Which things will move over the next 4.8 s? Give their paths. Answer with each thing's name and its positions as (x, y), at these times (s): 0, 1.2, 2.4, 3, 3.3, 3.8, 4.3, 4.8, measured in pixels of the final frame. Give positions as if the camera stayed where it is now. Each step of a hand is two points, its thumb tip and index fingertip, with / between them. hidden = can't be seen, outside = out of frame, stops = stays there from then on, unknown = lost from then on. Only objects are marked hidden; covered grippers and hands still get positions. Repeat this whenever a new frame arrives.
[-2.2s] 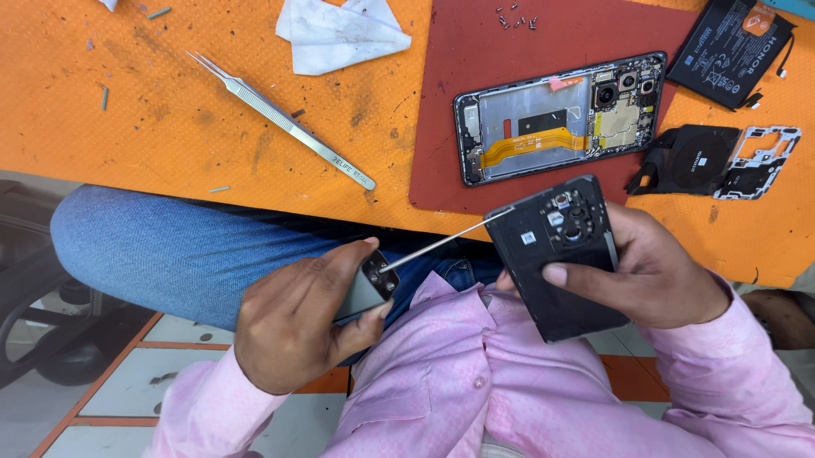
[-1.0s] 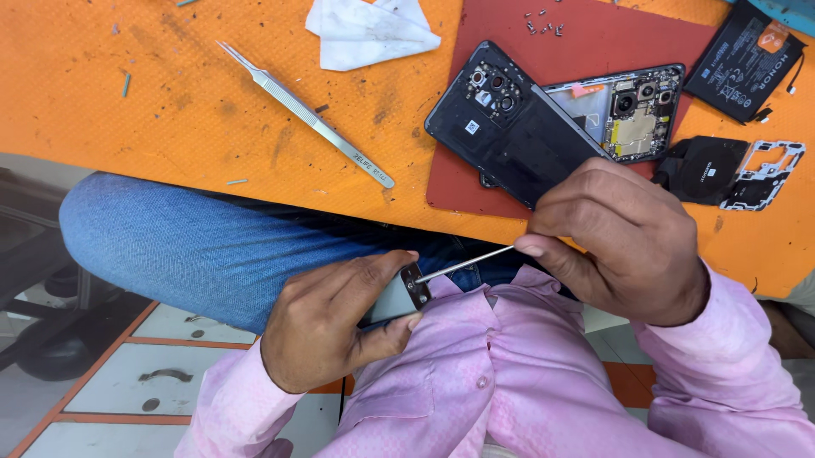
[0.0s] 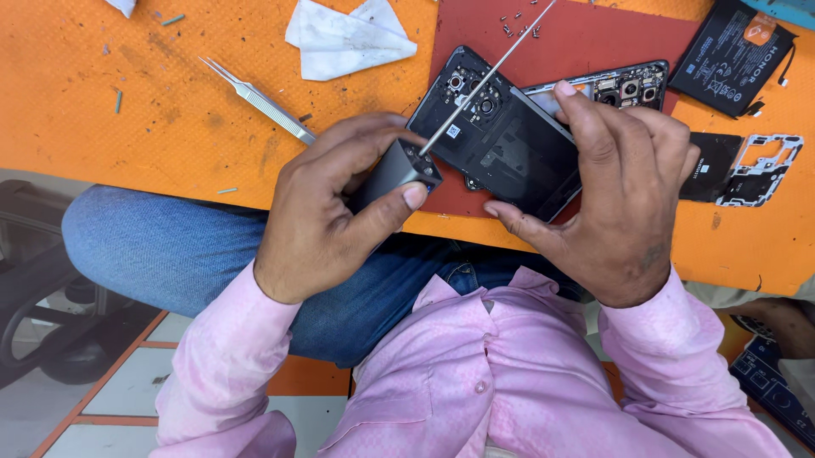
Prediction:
black phone back cover: (507, 136) (701, 164) (762, 159) (754, 151) (753, 151) (766, 222) (745, 258) (737, 246)
gray rotary glue remover tool with metal rod: (395, 178) (461, 293) (435, 270) stops
left hand: (420, 193)/(416, 144) (490, 318)/(482, 245) (456, 286)/(440, 228) stops
right hand: (488, 210)/(566, 89) (758, 242)/(719, 73) (780, 217)/outside (746, 201)/outside (725, 198)/outside (688, 205)/outside (647, 226)/outside (644, 228)/outside

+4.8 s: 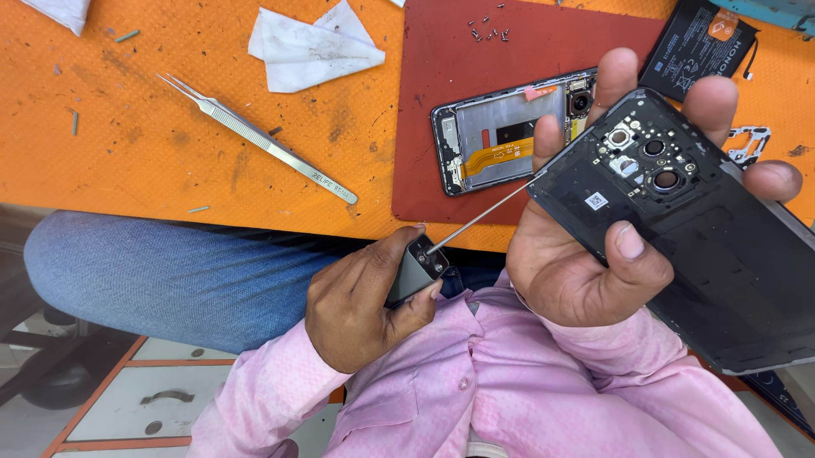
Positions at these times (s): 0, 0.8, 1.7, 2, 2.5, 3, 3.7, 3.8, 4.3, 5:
black phone back cover: (698, 232) (683, 227) (349, 106) (357, 107) (357, 107) (357, 107) (353, 113) (377, 157) (469, 235) (693, 134)
gray rotary glue remover tool with metal rod: (414, 271) (410, 268) (315, 272) (370, 289) (403, 324) (343, 269) (334, 269) (299, 277) (345, 290) (435, 297)
left hand: (439, 285)/(411, 229) (437, 281)/(407, 227) (344, 276)/(310, 216) (401, 309)/(383, 242) (425, 350)/(435, 287) (335, 261)/(350, 206) (327, 271)/(342, 207) (291, 289)/(309, 209) (340, 304)/(379, 238) (461, 315)/(444, 249)
right hand: (611, 217)/(785, 184) (615, 223)/(729, 152) (386, 133)/(416, 79) (464, 229)/(461, 190) (705, 100)/(665, 142) (439, 91)/(458, 55) (403, 142)/(393, 73) (431, 167)/(411, 112) (531, 257)/(493, 116) (767, 206)/(712, 61)

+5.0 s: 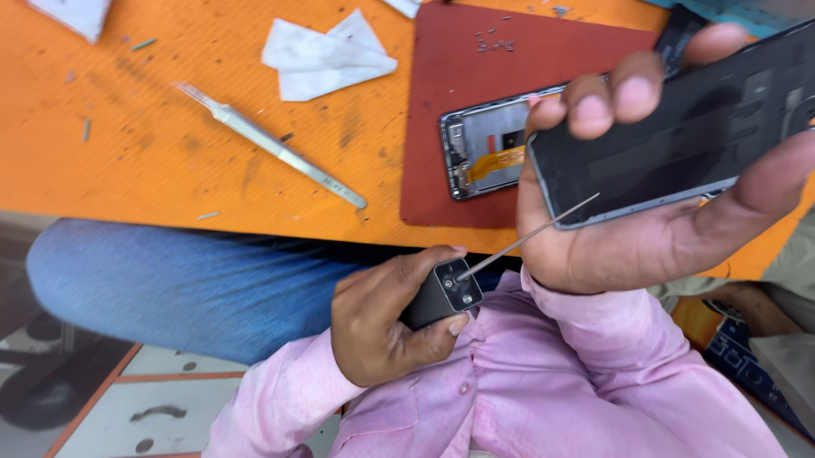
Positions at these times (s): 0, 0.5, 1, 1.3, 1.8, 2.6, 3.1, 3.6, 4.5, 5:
black phone back cover: (688, 131) (758, 131) (765, 161) (765, 155) (742, 130) (729, 130) (756, 194) (728, 223) (712, 223) (712, 225)
gray rotary glue remover tool with metal rod: (441, 294) (452, 292) (451, 292) (451, 290) (449, 285) (447, 281) stops
left hand: (466, 312)/(449, 247) (475, 311)/(465, 251) (476, 310)/(466, 251) (477, 308)/(464, 249) (475, 300)/(457, 244) stops
right hand: (759, 198)/(703, 64) outside outside outside outside outside outside (764, 254)/outside (757, 259)/outside (758, 258)/outside

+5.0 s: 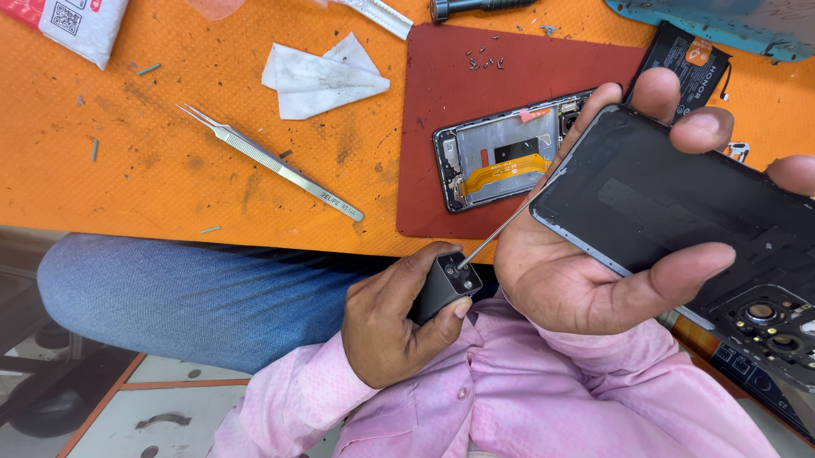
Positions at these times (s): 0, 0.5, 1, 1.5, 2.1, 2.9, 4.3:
black phone back cover: (697, 232) (695, 232) (693, 230) (682, 224) (684, 233) (669, 233) (665, 233)
left hand: (470, 303)/(449, 248) (469, 303)/(445, 247) (468, 303)/(446, 246) (465, 301)/(441, 243) (467, 303)/(444, 245) (463, 298)/(439, 241) (459, 294)/(432, 239)
right hand: (742, 263)/(805, 154) (746, 261)/(794, 155) (743, 261)/(786, 157) (754, 258)/(789, 159) (744, 256)/(764, 160) (732, 248)/(731, 160) (713, 239)/(690, 169)

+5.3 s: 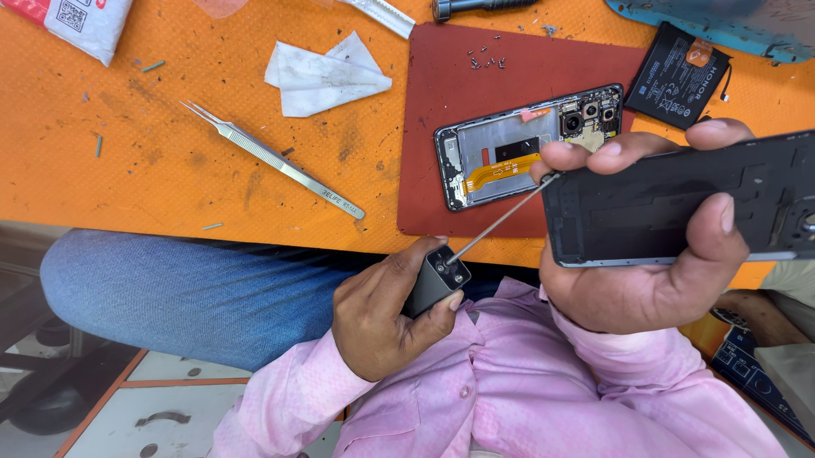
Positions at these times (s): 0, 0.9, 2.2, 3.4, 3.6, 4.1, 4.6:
black phone back cover: (694, 201) (704, 177) (342, 131) (351, 116) stops
gray rotary glue remover tool with metal rod: (434, 281) (441, 282) (381, 292) (577, 358) (551, 387) (394, 352) (333, 346)
left hand: (461, 295)/(436, 242) (463, 294)/(440, 242) (407, 301)/(381, 241) (607, 381)/(583, 312) (584, 413)/(567, 346) (414, 365)/(412, 297) (335, 345)/(341, 273)
right hand: (740, 220)/(698, 169) (723, 197)/(668, 169) (397, 173)/(436, 122) (796, 229)/(731, 234) outside (583, 55)/(594, 94) (438, 90)/(464, 29)

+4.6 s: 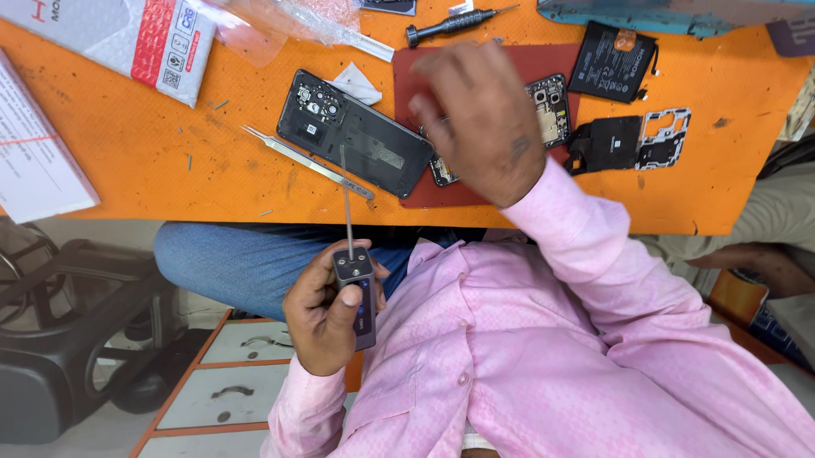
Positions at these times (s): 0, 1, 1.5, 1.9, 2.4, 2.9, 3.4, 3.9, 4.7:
black phone back cover: (354, 134) (386, 130) (470, 223) (478, 291) (472, 249) (464, 157) (466, 153) (467, 153) (434, 166)
gray rotary glue remover tool with metal rod: (357, 293) (394, 279) (389, 281) (394, 310) (383, 294) (385, 275) (385, 281) (386, 279) (341, 293)
left hand: (356, 287)/(360, 244) (393, 281)/(397, 233) (411, 306)/(413, 246) (394, 344)/(432, 290) (394, 338)/(414, 262) (399, 270)/(381, 243) (400, 276)/(378, 252) (402, 275)/(380, 250) (358, 287)/(330, 259)
right hand: (418, 105)/(426, 64) (426, 182)/(426, 158) (511, 253)/(474, 202) (580, 204)/(465, 268) (500, 248)/(438, 257) (457, 170)/(432, 129) (460, 163)/(435, 128) (460, 166)/(434, 134) (435, 183)/(428, 155)

